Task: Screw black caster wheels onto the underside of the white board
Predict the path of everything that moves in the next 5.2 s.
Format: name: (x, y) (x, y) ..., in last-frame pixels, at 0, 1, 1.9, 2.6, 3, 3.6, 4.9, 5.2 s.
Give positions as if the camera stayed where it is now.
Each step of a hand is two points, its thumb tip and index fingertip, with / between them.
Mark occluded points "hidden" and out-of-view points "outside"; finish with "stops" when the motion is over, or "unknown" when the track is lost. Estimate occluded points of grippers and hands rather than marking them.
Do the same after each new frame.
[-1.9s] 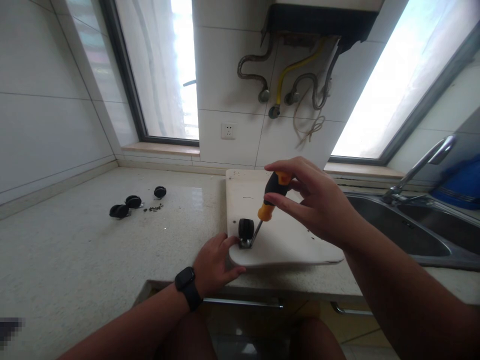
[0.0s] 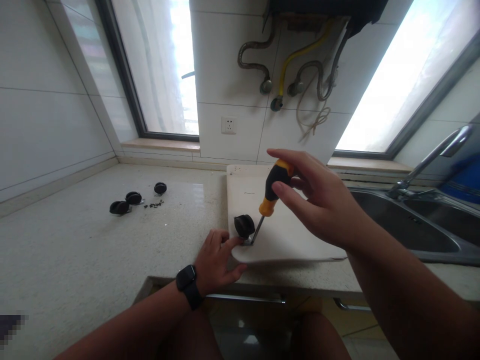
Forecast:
yellow and black screwdriver: (269, 200) (267, 199) (269, 195) (267, 190) (265, 193) (257, 190) (261, 194) (263, 191)
right hand: (274, 189)/(266, 154) (267, 190)/(263, 157) (264, 189)/(261, 154) (278, 180)/(263, 157) (260, 179)/(267, 165) (264, 185)/(250, 154) (260, 182)/(269, 168) (265, 176)/(253, 154)

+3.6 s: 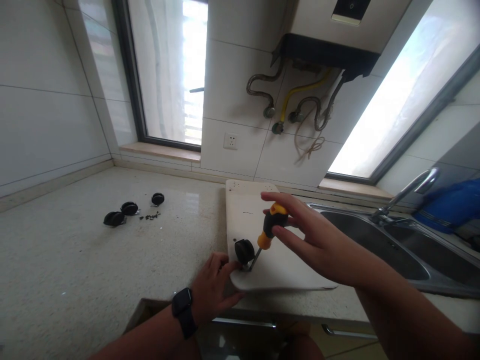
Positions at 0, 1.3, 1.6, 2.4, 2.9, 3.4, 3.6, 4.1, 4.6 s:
right hand: (273, 230)/(261, 198) (269, 224)/(276, 209) (274, 220)/(263, 196) (269, 228)/(265, 206) (271, 225)/(265, 203) (274, 227)/(261, 205) (269, 230)/(264, 212) (267, 225)/(268, 207) (271, 233)/(266, 214)

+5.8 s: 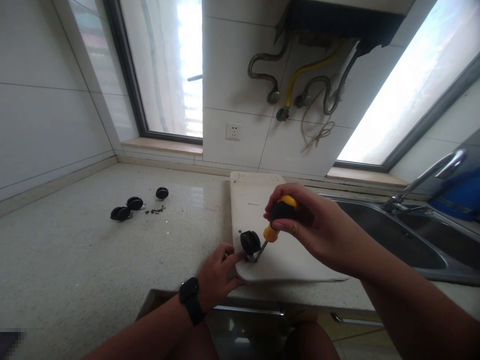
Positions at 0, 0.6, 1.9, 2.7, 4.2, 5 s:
yellow and black screwdriver: (274, 227) (276, 225) (270, 232) (274, 225) (255, 197) (299, 198)
left hand: (248, 281)/(246, 254) (244, 279)/(246, 255) (243, 278)/(247, 254) (245, 279)/(246, 255) (251, 292)/(235, 255) (253, 292)/(241, 257)
right hand: (275, 221)/(271, 205) (273, 214)/(273, 189) (281, 235)/(263, 191) (272, 217)/(278, 196) (251, 177)/(252, 178) (306, 189)/(319, 186)

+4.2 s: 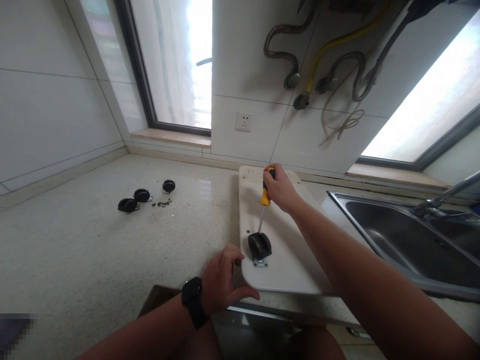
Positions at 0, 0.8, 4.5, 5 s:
yellow and black screwdriver: (266, 195) (321, 200) hidden hidden
left hand: (259, 303)/(243, 259) (261, 304)/(248, 262) (203, 225)/(207, 225) (215, 228)/(216, 227)
right hand: (262, 173)/(263, 174) (331, 189)/(348, 186) unknown

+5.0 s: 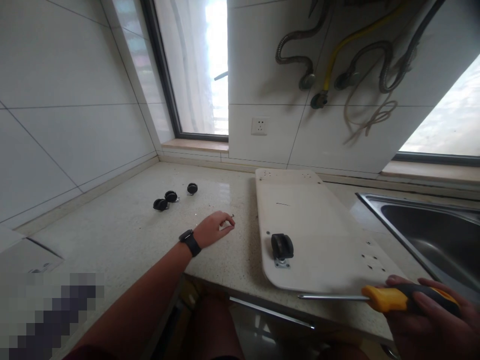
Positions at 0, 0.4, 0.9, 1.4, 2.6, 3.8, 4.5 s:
yellow and black screwdriver: hidden hidden (382, 296) (395, 304) (396, 293) (321, 239) (288, 230)
small dark screw: (233, 225) (263, 256) (275, 278) (276, 273) (282, 272) (274, 257) (266, 263)
left hand: (233, 227)/(233, 226) (265, 264)/(259, 255) (277, 284)/(271, 274) (276, 277)/(274, 272) (270, 273)/(271, 251) (270, 282)/(274, 259) (270, 283)/(274, 259)

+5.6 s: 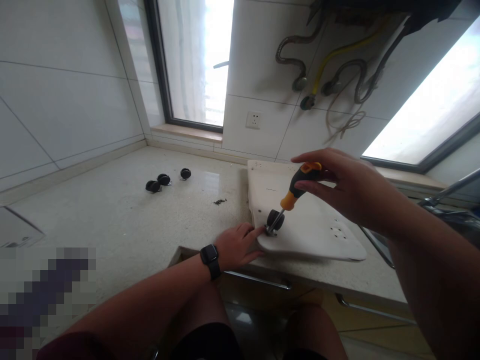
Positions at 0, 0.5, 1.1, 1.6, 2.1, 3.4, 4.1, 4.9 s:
left hand: (264, 255)/(264, 228) (257, 255)/(262, 228) (258, 254)/(265, 231) (264, 255)/(265, 229) (262, 248)/(252, 213) stops
right hand: (297, 183)/(291, 161) (288, 186)/(285, 164) (291, 190)/(290, 169) (290, 191)/(283, 163) (296, 188)/(286, 161) (291, 190)/(282, 164) (287, 183)/(288, 166) (283, 185)/(292, 171)

